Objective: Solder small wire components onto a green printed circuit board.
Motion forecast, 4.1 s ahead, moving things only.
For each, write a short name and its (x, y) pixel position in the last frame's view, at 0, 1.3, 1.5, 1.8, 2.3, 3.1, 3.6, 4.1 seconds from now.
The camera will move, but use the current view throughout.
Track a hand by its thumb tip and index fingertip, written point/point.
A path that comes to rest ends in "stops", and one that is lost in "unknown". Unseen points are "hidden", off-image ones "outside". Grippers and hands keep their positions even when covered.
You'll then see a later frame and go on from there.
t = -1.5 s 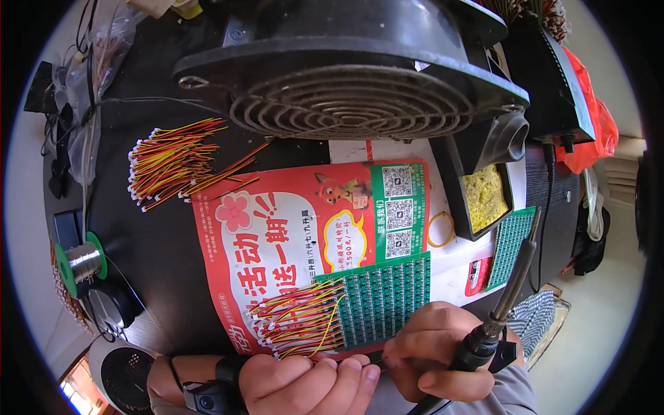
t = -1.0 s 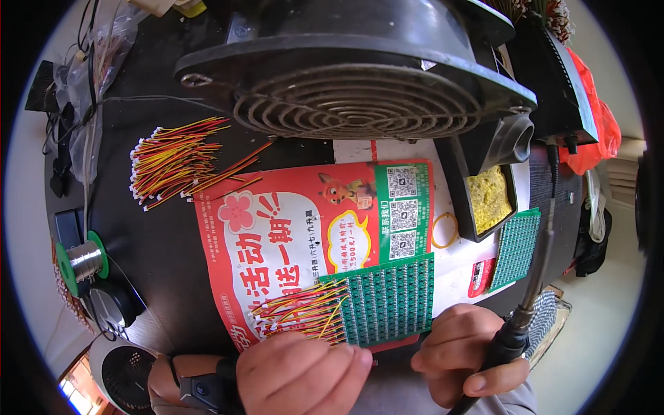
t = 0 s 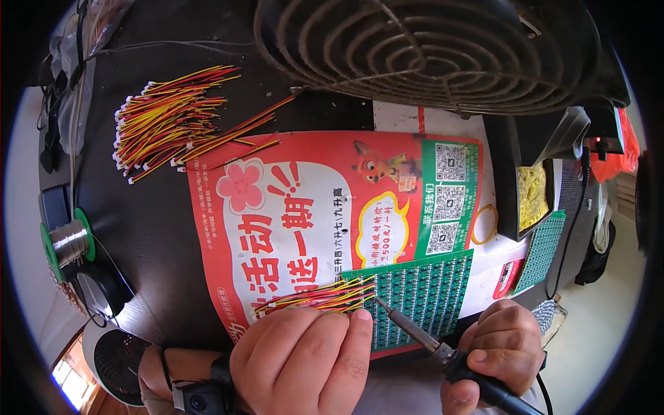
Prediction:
soldering iron with black handle: (456, 363) (462, 363) (463, 367) (464, 361) (461, 361) (455, 366) (478, 372) (484, 353)
red and yellow wire with white plug: (342, 307) (344, 303) (343, 308) (346, 300) (347, 301) (343, 300) (343, 298) (316, 331)
left hand: (330, 293)/(339, 288) (353, 316)/(367, 301) (346, 317)/(365, 305) (353, 314)/(366, 296) (349, 315)/(372, 300) (322, 285)/(340, 278) (342, 312)/(360, 302) (163, 218)/(160, 198)
right hand: (436, 392)/(463, 355) (446, 405)/(469, 357) (449, 407)/(470, 359) (451, 403)/(473, 357) (445, 397)/(465, 355) (443, 405)/(464, 358) (467, 405)/(496, 360) (464, 374)/(506, 340)

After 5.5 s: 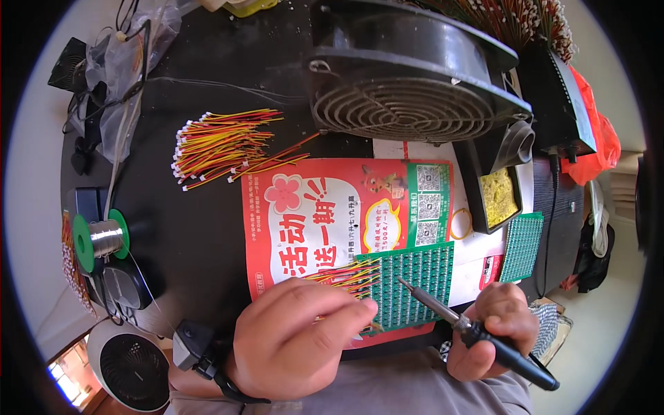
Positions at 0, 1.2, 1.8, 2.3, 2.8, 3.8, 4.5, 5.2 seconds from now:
soldering iron with black handle: (471, 332) (448, 326) stops
red and yellow wire with white plug: (358, 324) (354, 289) stops
left hand: (348, 313)/(363, 311) (349, 308)/(370, 289) (350, 311)/(367, 286) (346, 308)/(365, 286) (352, 301)/(371, 290) stops
right hand: (450, 355)/(490, 320) (440, 345)/(463, 318) (442, 342)/(463, 317) (455, 342)/(471, 316) (455, 341)/(471, 320) (448, 337)/(467, 313) (451, 341)/(468, 319) (448, 337)/(468, 317)

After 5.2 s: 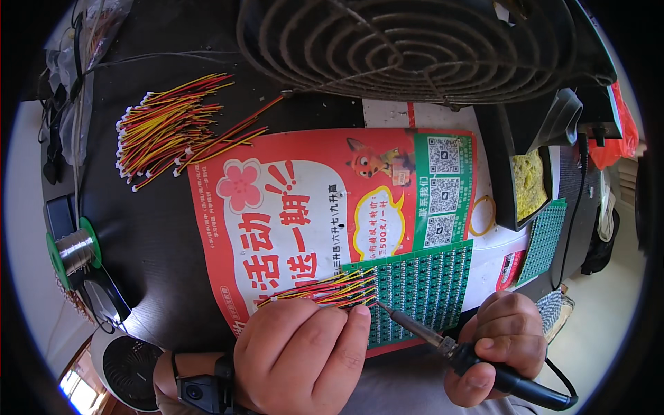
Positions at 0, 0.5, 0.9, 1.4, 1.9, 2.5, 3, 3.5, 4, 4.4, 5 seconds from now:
soldering iron with black handle: (464, 357) (461, 359) (466, 361) (482, 367) (490, 350) (484, 351) (482, 351) (484, 356) (482, 350) stops
thin bunch of red and yellow wires: (224, 141) (224, 141) (224, 141) (224, 141) (224, 141) (223, 138) (218, 192) (190, 222) stops
thick bunch of red and yellow wires: (164, 146) (164, 146) (164, 146) (164, 146) (164, 146) (164, 146) (164, 146) (164, 146) (170, 137) (165, 133) (152, 140)
red and yellow wire with white plug: (344, 305) (340, 307) (340, 307) (344, 300) (316, 339) hidden hidden hidden hidden hidden hidden
left hand: (343, 321)/(366, 307) (341, 327)/(363, 310) (334, 324)/(357, 309) (339, 323)/(357, 308) (164, 221)/(157, 207) (194, 166)/(194, 154) (198, 202)/(195, 197) (157, 194)/(143, 169) (145, 164)/(146, 130) (140, 158)/(143, 127) (126, 171)/(126, 130)
right hand: (458, 373)/(483, 341) (455, 377)/(481, 345) (459, 392)/(478, 347) (483, 399)/(505, 352) (475, 365)/(509, 331) (475, 366)/(504, 331) (468, 365)/(505, 331) (483, 381)/(501, 331) (473, 365)/(505, 329) stops

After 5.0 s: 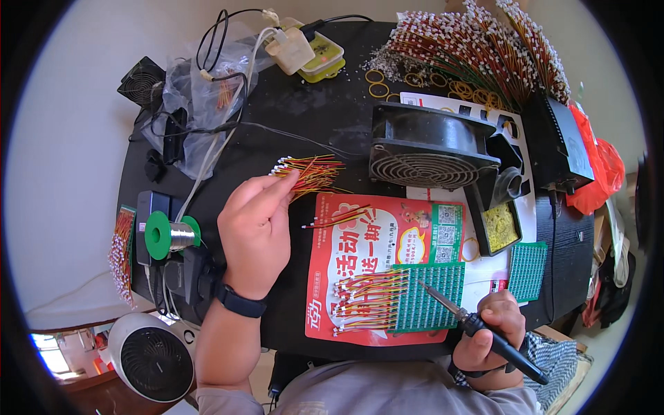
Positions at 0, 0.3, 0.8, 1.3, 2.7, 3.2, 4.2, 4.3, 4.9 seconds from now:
soldering iron with black handle: (473, 325) (474, 324) (471, 325) (472, 325) (470, 333) (458, 330) (456, 330) (459, 331) (453, 330)
thick bunch of red and yellow wires: (306, 183) (336, 215) (351, 223) (339, 227) stops
red and yellow wire with white plug: hidden hidden hidden hidden (387, 315) (386, 298) (388, 296) (389, 296) (385, 304)
left hand: (284, 192)/(295, 172) (317, 228)/(334, 207) (342, 243)/(357, 217) (326, 251)/(334, 242) (381, 317)/(402, 310) (383, 315)/(397, 301) (384, 314)/(402, 297) (385, 314)/(402, 297) (379, 317)/(395, 305)
right hand: (469, 334)/(488, 312) (474, 337)/(488, 312) (466, 336)/(488, 314) (465, 336)/(489, 314) (468, 345)/(484, 323) (457, 337)/(471, 324) (450, 337)/(470, 322) (450, 337)/(470, 322) (445, 336)/(465, 322)

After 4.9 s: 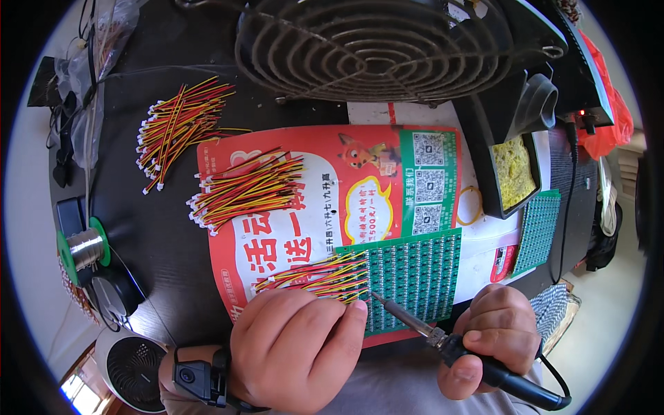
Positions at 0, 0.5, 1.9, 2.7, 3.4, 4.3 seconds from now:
soldering iron with black handle: (452, 349) (449, 347) (496, 344) (482, 358) (452, 347) (475, 347)
red and yellow wire with white plug: (342, 299) (342, 295) (327, 290) (354, 293) stops
right hand: (440, 362)/(470, 332) (440, 361)/(468, 331) outside/(479, 389) outside/(484, 351) (441, 358)/(466, 331) (483, 361)/(495, 325)

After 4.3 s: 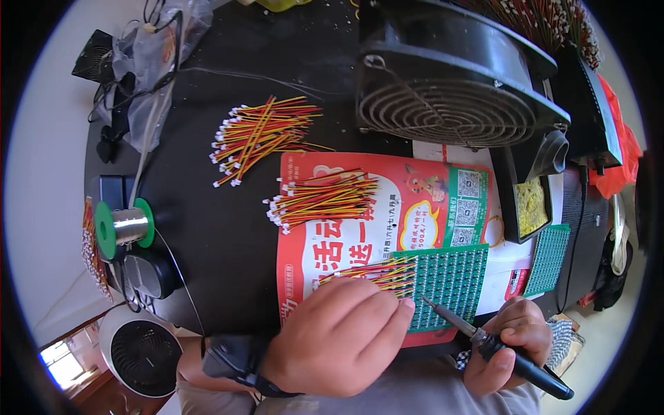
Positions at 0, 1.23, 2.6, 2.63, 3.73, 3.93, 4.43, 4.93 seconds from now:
soldering iron with black handle: (489, 344) (491, 344) (483, 344) (484, 346) (474, 343) (471, 343) (479, 349) (473, 348)
red and yellow wire with white plug: hidden (303, 181) (389, 318) (390, 318) (389, 297) (386, 298) (389, 294) (388, 302)
left hand: (379, 308)/(393, 296) (281, 225)/(292, 208) (380, 324)/(400, 317) (379, 323)/(399, 317) (390, 318)/(407, 302) (382, 318)/(398, 303) (379, 318)/(402, 300) (381, 320)/(400, 305)
right hand: (495, 355)/(506, 328) (499, 354)/(507, 326) (484, 354)/(497, 332) (483, 354)/(497, 332) (462, 350)/(484, 331) (460, 350)/(482, 331) (471, 370)/(492, 342) (468, 357)/(486, 337)

